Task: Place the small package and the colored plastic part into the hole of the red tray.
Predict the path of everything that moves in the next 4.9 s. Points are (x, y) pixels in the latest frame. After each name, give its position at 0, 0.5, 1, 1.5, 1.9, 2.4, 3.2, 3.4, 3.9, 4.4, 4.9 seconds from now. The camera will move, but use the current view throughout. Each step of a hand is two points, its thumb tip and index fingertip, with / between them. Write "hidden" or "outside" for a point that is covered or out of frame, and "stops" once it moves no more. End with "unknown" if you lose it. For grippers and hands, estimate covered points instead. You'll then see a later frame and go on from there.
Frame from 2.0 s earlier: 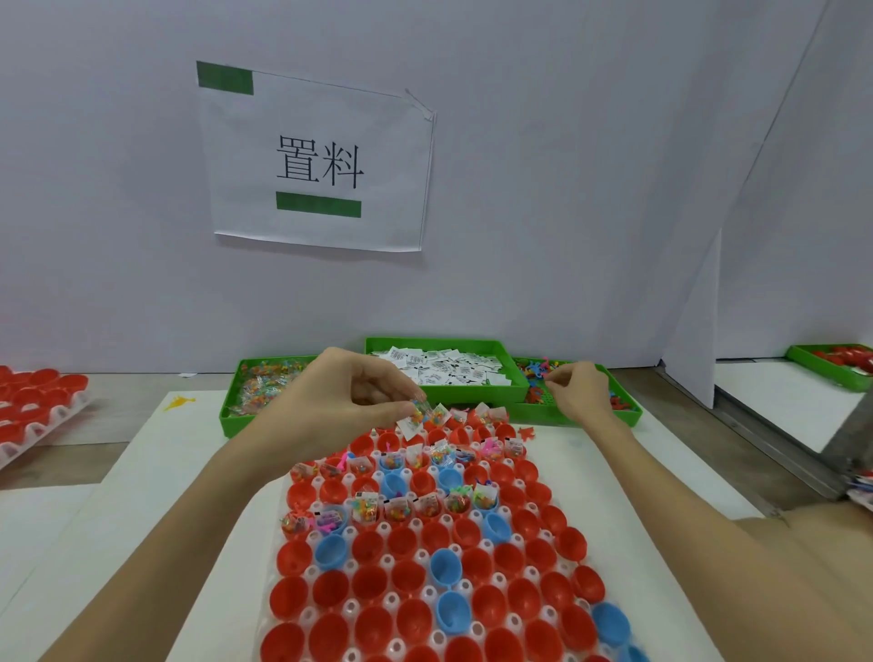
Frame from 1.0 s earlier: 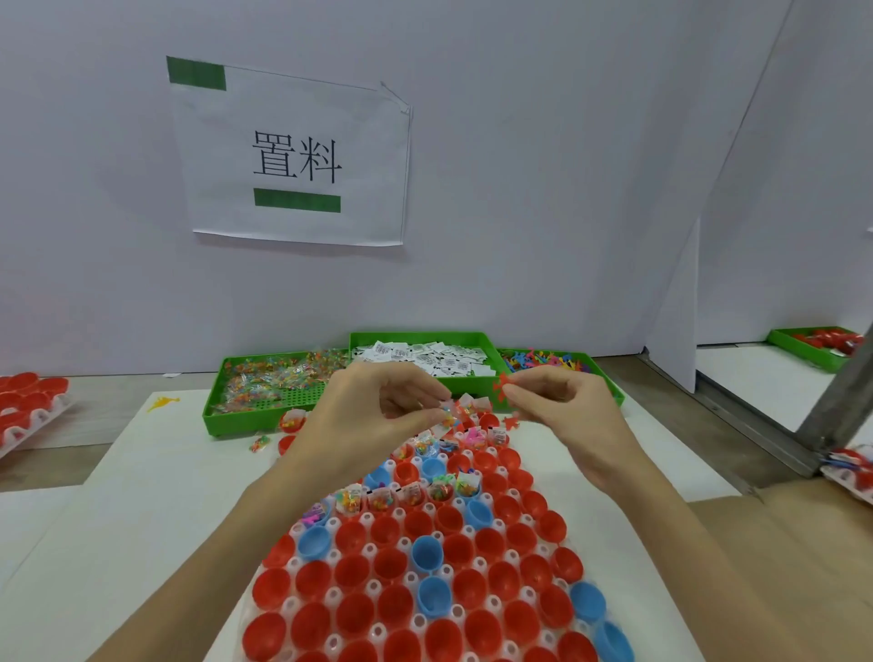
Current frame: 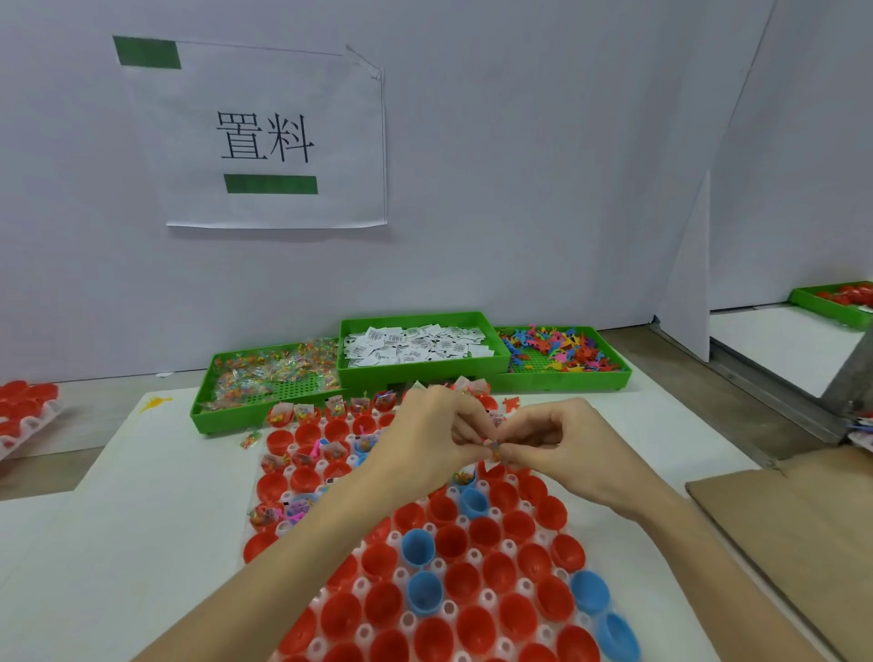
small clear packet: hidden hidden hidden hidden hidden hidden (283, 423) (274, 422) (276, 430) (282, 434) (294, 441)
left hand: (494, 450)/(496, 437) (484, 452)/(494, 446) (485, 455)/(490, 445) (497, 451)/(493, 432) (316, 360)/(317, 363) (270, 390)/(261, 389) (287, 436)/(282, 414) (278, 433)/(266, 412) (278, 438)/(271, 417) (283, 444)/(279, 425) (294, 450)/(290, 431)
right hand: (501, 454)/(491, 442) (497, 474)/(495, 461) (493, 467)/(493, 467) (495, 454)/(493, 449) (501, 414)/(496, 438) (485, 424)/(479, 443) (464, 396)/(447, 392) (387, 355)/(368, 353) (367, 361)/(364, 361) (388, 343)/(394, 344) (409, 348)/(424, 339)

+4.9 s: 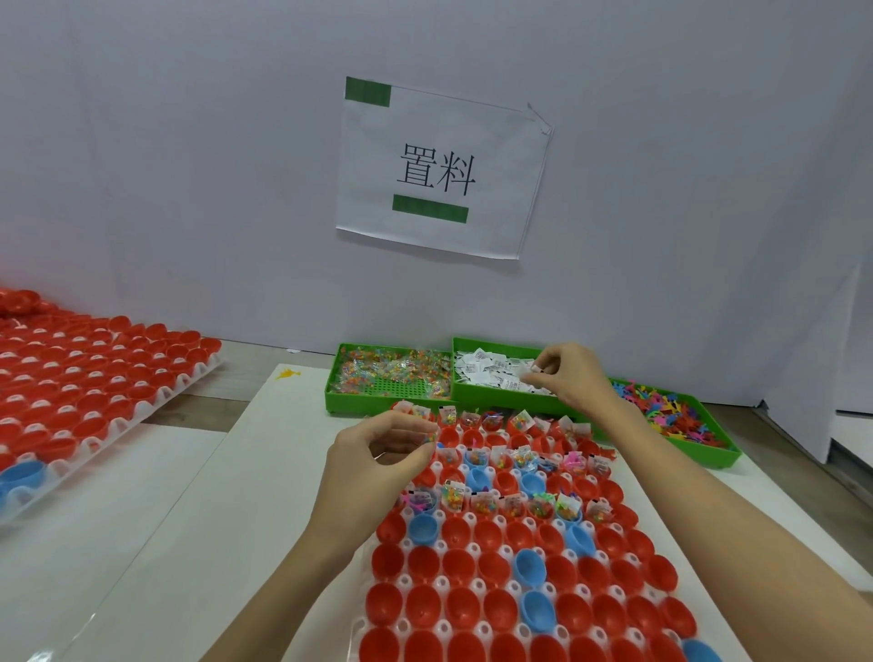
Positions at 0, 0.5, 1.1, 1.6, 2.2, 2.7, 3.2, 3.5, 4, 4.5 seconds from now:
small clear packet: (436, 438) (439, 440) (449, 434) (485, 457) (489, 457) (464, 448) (474, 465) (479, 471) (543, 490) (641, 469)
folded white paper slip: (529, 375) (550, 376) (500, 403) (510, 435) (484, 451) (460, 444) (470, 461) (474, 468) (533, 485) (641, 467)
blue plastic part: hidden hidden hidden hidden hidden hidden hidden (639, 382) (560, 467) (639, 457)
left hand: (434, 446)/(436, 429) (438, 450)/(440, 433) (447, 445)/(446, 420) (478, 460)/(472, 449) (485, 469)/(481, 437) (467, 457)/(471, 434) (481, 470)/(483, 452) (488, 480)/(489, 459) (543, 502)/(539, 482) (640, 465)/(632, 455)
right hand: (520, 378)/(534, 372) (542, 379)/(546, 369) (497, 403)/(502, 402) (507, 439)/(505, 437) (526, 442)/(510, 432) (612, 421)/(621, 413) (631, 416)/(630, 409) (641, 389)/(644, 384) (565, 478)/(563, 466) (651, 466)/(635, 457)

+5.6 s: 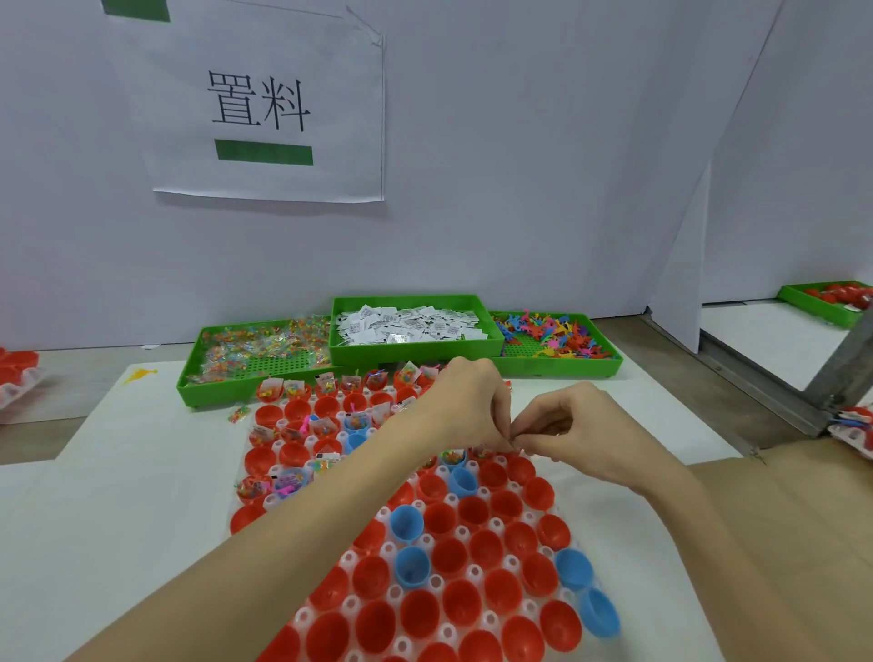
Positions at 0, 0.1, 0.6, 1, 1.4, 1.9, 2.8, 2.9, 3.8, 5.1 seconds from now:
small clear packet: hidden hidden hidden hidden hidden hidden (218, 413) (210, 417) (306, 476) (291, 462)
folded white paper slip: hidden hidden hidden hidden hidden hidden hidden (390, 331) (315, 474) (293, 457)
left hand: (510, 443)/(506, 433) (514, 439)/(510, 435) (500, 424)/(505, 429) (481, 394)/(482, 396) (237, 343)/(231, 342) (217, 369)/(223, 366) (213, 425)/(222, 402) (207, 423)/(216, 407) (309, 488)/(305, 467) (297, 477)/(294, 455)
right hand: (521, 443)/(510, 438) (518, 439)/(510, 437) (514, 448)/(508, 438) (528, 411)/(524, 426) (499, 391)/(486, 409) (486, 397)/(474, 413) (394, 314)/(391, 311) (386, 331)/(390, 330) (331, 469)/(307, 462) (509, 340)/(513, 337)

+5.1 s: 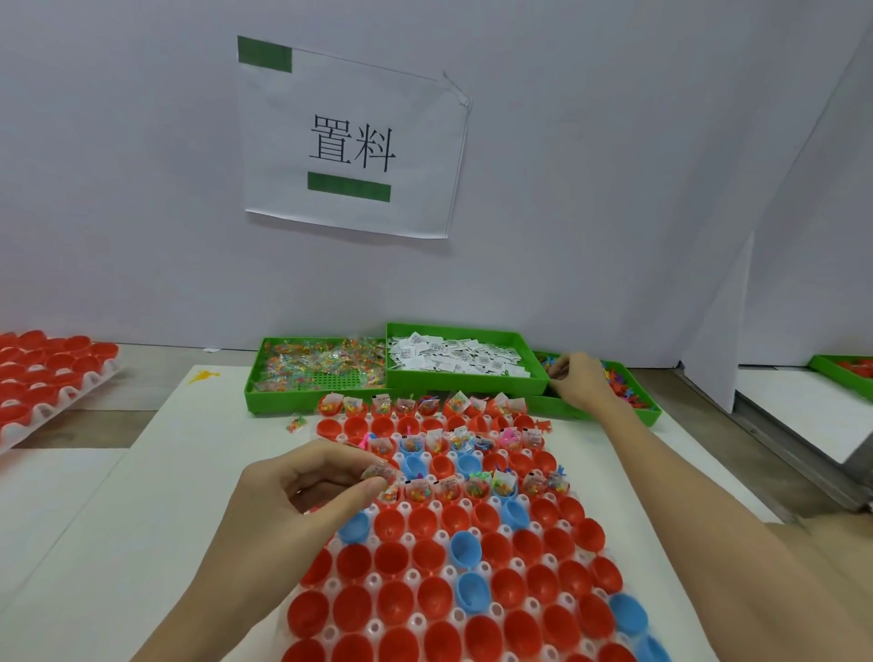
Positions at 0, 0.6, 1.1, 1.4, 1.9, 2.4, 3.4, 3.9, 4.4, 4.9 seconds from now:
small clear packet: (382, 475) (373, 472) (372, 472) (359, 488) (313, 571) (326, 567) (317, 569) stops
folded white paper slip: (382, 471) (371, 469) (369, 471) (347, 511) (310, 578) hidden hidden hidden hidden hidden
blue plastic part: hidden (553, 374) (457, 416) (361, 458) hidden hidden hidden (306, 557) stops
left hand: (383, 490)/(384, 469) (374, 485)/(374, 466) (376, 489)/(375, 461) (352, 500)/(351, 473) (309, 563)/(314, 546) (310, 568)/(303, 557) (309, 565)/(307, 550) (297, 552)/(305, 540) (301, 541)/(294, 530) (283, 373)/(284, 375)
right hand: (550, 380)/(553, 378) (550, 374)/(557, 374) (460, 423)/(460, 410) (364, 480)/(359, 469) (320, 562)/(307, 540) (339, 559)/(314, 543) (326, 558)/(313, 561) (360, 519)/(349, 528) (454, 439)/(436, 446) (476, 430)/(461, 439)

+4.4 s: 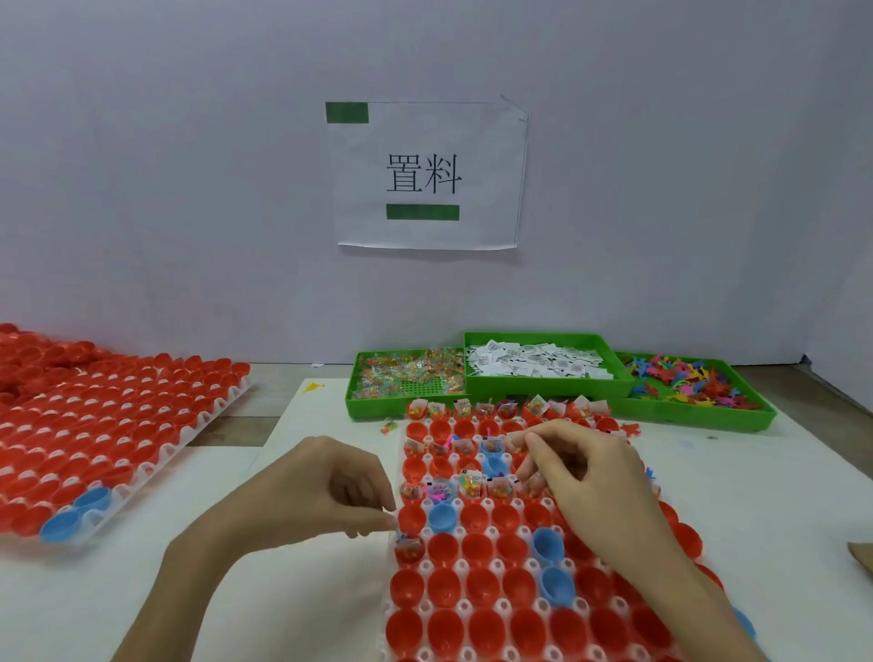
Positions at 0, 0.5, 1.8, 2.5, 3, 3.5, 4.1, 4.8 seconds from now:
small clear packet: hidden hidden (433, 440) (435, 436) (431, 441) (449, 446) (454, 447) (481, 473)
folded white paper slip: hidden hidden hidden (497, 358) (440, 434) (451, 444) (455, 444) (484, 469)
blue plastic part: hidden hidden hidden hidden hidden hidden (642, 377) (511, 443)
left hand: (397, 523)/(392, 514) (376, 383)/(376, 384) (432, 435)/(428, 427) (436, 437)/(432, 429) (436, 437)/(430, 429) (442, 448)/(443, 431) (446, 453)/(449, 434) (478, 475)/(477, 454)
right hand: (529, 438)/(511, 443) (551, 429)/(536, 438) (529, 362)/(513, 356) (497, 357)/(501, 358) (447, 435)/(441, 429) (641, 355)/(634, 355) (640, 381)/(643, 382) (517, 453)/(512, 442)

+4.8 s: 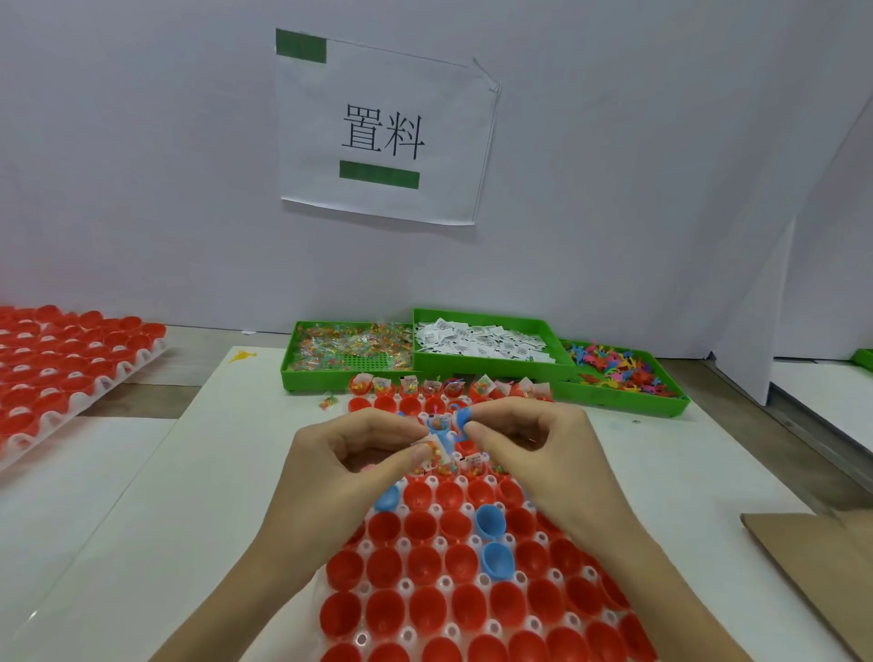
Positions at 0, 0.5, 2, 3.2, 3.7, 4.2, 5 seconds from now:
small clear packet: (434, 450) (439, 460) (386, 522) stops
blue plastic part: (464, 420) (440, 446) (388, 510) (381, 514) hidden hidden hidden
left hand: (430, 452)/(430, 431) (432, 462)/(431, 443) (384, 519)/(387, 508) (372, 520)/(383, 510) (359, 501)/(368, 493) (333, 342)/(329, 339) (336, 333)/(328, 331)
right hand: (469, 431)/(464, 419) (451, 459)/(441, 455) (389, 518)/(376, 496) (389, 526)/(387, 522) (466, 444)/(455, 460) (493, 429)/(482, 439) (490, 428)/(480, 435)

